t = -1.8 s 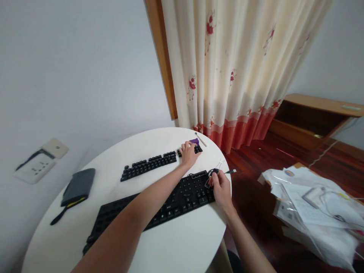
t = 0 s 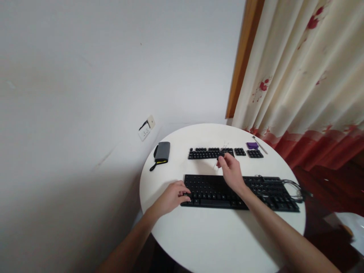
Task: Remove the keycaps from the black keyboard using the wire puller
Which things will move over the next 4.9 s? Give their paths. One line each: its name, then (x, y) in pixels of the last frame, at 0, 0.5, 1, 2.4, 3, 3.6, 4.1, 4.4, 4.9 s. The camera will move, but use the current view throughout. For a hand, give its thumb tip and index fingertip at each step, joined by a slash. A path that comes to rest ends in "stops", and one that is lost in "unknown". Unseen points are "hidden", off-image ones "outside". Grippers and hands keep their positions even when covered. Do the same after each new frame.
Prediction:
wire keycap puller: (221, 155) (207, 167) (208, 167) (208, 167) (208, 168) (208, 168) (207, 168) (202, 177) (198, 187)
wide black keycap: (186, 199) (191, 195) (189, 157) (192, 158) stops
left hand: (190, 198)/(192, 196) (192, 196)/(195, 196) (190, 159)/(191, 158) (191, 161)/(190, 158) (190, 162)/(187, 157) (191, 162)/(187, 157) (190, 159)/(187, 157) (189, 159)/(189, 159) (190, 160)/(191, 161)
right hand: (220, 157)/(220, 165) (207, 167)/(207, 175) (207, 167)/(208, 174) (207, 167)/(208, 175) (207, 167)/(208, 175) (207, 167)/(208, 175) (206, 169)/(209, 177) (200, 180)/(204, 185) (198, 191)/(204, 196)

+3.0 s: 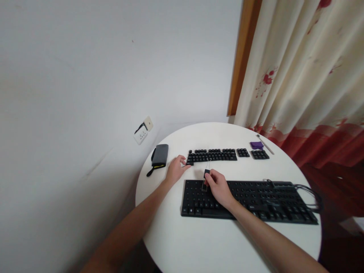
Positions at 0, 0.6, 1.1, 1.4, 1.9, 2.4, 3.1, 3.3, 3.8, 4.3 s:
wire keycap puller: (207, 174) (207, 174) (206, 175) (200, 186) (196, 198) (197, 191) (216, 169) (219, 166) stops
small black keycap: hidden hidden hidden hidden hidden hidden (208, 175) (211, 170) (216, 174) (203, 165)
left hand: (189, 166)/(186, 160) (190, 166)/(186, 160) (189, 163)/(185, 161) (188, 163)/(187, 163) (189, 165)/(190, 165) (191, 167)/(192, 168) (210, 182)/(209, 175) (215, 175)/(214, 172) (213, 176)/(217, 173) (205, 169)/(205, 166)
right hand: (206, 174)/(207, 182) (206, 174)/(207, 182) (205, 176)/(208, 184) (199, 189)/(202, 195) (196, 202)/(203, 208) (197, 193)/(202, 202) (214, 172)/(213, 178) (218, 168)/(216, 173) stops

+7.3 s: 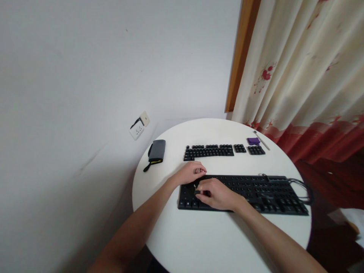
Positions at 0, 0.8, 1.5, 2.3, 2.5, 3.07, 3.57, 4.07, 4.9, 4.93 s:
wire keycap puller: (197, 192) (209, 169) (214, 163) (217, 162) (218, 160) (217, 162) (216, 162) (210, 167) (203, 192) (203, 191)
small black keycap: hidden (201, 180) (208, 170) (211, 170) (196, 159) stops
left hand: (206, 173)/(206, 175) (203, 166)/(206, 169) (209, 174)/(208, 170) (209, 171)/(211, 167) (199, 161)/(199, 159) (198, 163)/(197, 154) (196, 161)/(195, 151) (196, 161)/(195, 151) (207, 175)/(208, 175) (207, 175)/(208, 176)
right hand: (199, 196)/(207, 200) (207, 172)/(207, 178) (213, 165)/(211, 167) (215, 163)/(215, 169) (216, 161)/(214, 168) (215, 163)/(213, 169) (215, 163)/(213, 169) (209, 169)/(210, 175) (204, 194)/(212, 198) (204, 193)/(212, 197)

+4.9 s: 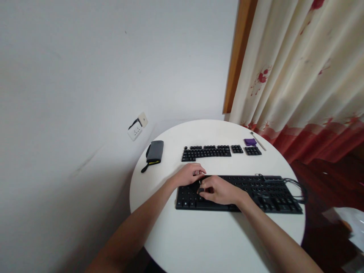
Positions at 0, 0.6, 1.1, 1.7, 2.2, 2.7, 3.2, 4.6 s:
wire keycap puller: (201, 190) (201, 180) (213, 163) (213, 162) (217, 160) (218, 159) (218, 160) (208, 171)
small black keycap: hidden hidden (205, 169) (208, 170) (205, 165) (198, 161) (196, 159) hidden
left hand: (205, 175)/(206, 176) (202, 176)/(206, 175) (206, 173)/(207, 168) (208, 173)/(209, 169) (205, 167)/(206, 164) (201, 164)/(200, 161) (199, 162)/(198, 153) (202, 165)/(204, 160)
right hand: (202, 193)/(209, 196) (201, 185)/(203, 193) (211, 164)/(209, 169) (212, 164)/(210, 168) (215, 161)/(213, 167) (217, 160)/(214, 165) (216, 160)/(213, 166) (207, 173)/(209, 180)

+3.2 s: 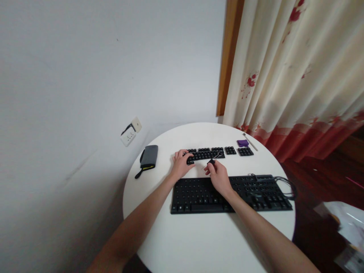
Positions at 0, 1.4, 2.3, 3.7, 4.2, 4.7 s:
wire keycap puller: (212, 162) (201, 174) (200, 186) (213, 162) stops
left hand: (194, 165)/(193, 156) (196, 169)/(198, 163) (199, 179)/(204, 179) (203, 169)/(205, 168) (204, 172)/(204, 169) (205, 171)/(208, 170)
right hand: (209, 163)/(207, 168) (201, 176)/(203, 182) (201, 190)/(209, 197) (211, 161)/(209, 169) stops

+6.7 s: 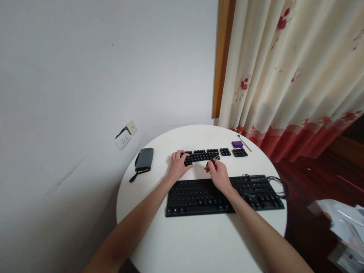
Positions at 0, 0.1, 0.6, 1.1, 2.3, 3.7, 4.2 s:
wire keycap puller: (212, 162) (211, 162) (210, 162) (199, 184) (199, 184) (209, 162) (213, 161)
small black keycap: hidden hidden hidden hidden hidden (203, 173) (197, 163)
left hand: (191, 166)/(190, 156) (191, 166)/(190, 156) (191, 166)/(189, 156) (197, 184)/(197, 186) (198, 185)/(199, 187) (202, 174)/(205, 172) (199, 165)/(198, 163)
right hand: (209, 160)/(207, 168) (209, 160)/(207, 168) (206, 162)/(205, 169) (197, 188)/(201, 194) (198, 191)/(202, 199) (206, 163)/(205, 169) (211, 158)/(209, 166)

